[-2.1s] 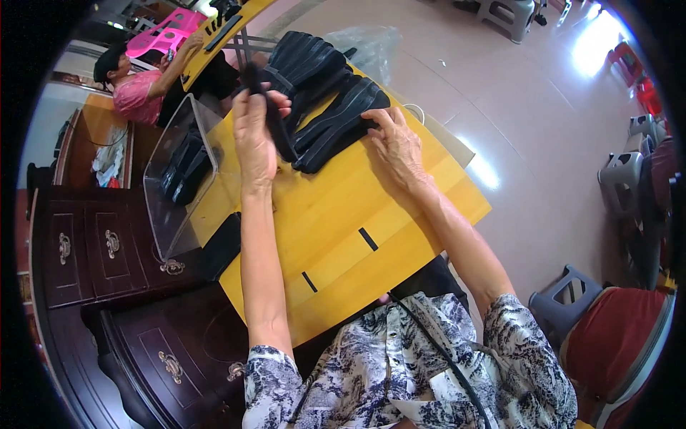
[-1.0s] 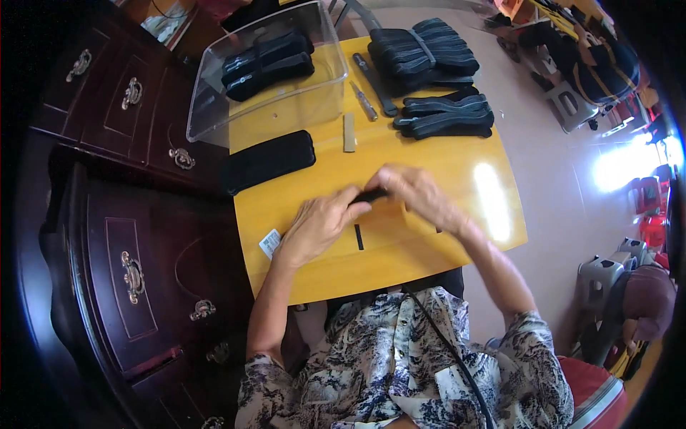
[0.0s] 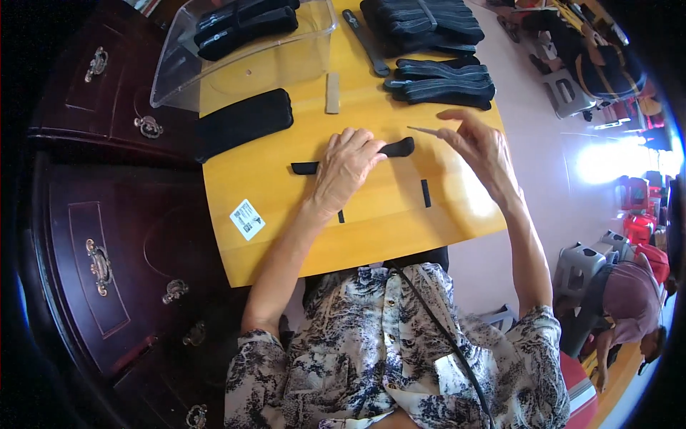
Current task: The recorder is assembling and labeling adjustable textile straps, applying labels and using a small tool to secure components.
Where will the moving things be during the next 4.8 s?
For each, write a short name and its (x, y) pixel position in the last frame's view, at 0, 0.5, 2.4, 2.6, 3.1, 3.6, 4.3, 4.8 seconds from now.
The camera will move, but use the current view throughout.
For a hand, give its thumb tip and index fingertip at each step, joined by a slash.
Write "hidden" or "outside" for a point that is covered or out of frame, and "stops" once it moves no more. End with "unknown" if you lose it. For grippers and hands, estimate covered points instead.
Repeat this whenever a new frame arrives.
small pointed seam ripper tool: (430, 131) (421, 138) (421, 139) (420, 139) (416, 140) (410, 136) stops
left hand: (383, 160)/(382, 145) (382, 156)/(382, 142) (384, 149)/(385, 134) (394, 154)/(389, 139) (397, 155)/(391, 141) stops
right hand: (448, 133)/(452, 130) (417, 142)/(424, 133) (415, 145)/(418, 139) (415, 149)/(420, 145) (422, 145)/(426, 132) (421, 137)/(430, 131) (415, 128)/(421, 130) (420, 139)/(416, 131)

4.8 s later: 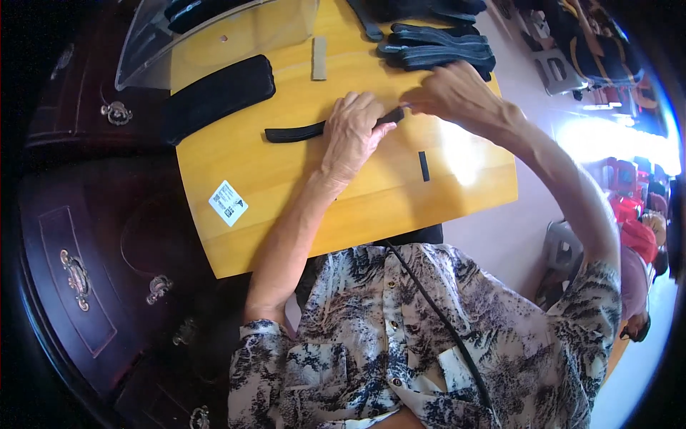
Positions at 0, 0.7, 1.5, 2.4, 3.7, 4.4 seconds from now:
small pointed seam ripper tool: (406, 106) (422, 106) hidden (404, 112) (398, 108) hidden
right hand: (416, 110)/(412, 101) (434, 108)/(431, 97) (400, 96)/(405, 93) (412, 114)/(416, 106) (414, 103)/(419, 100) (407, 119)/(410, 118)

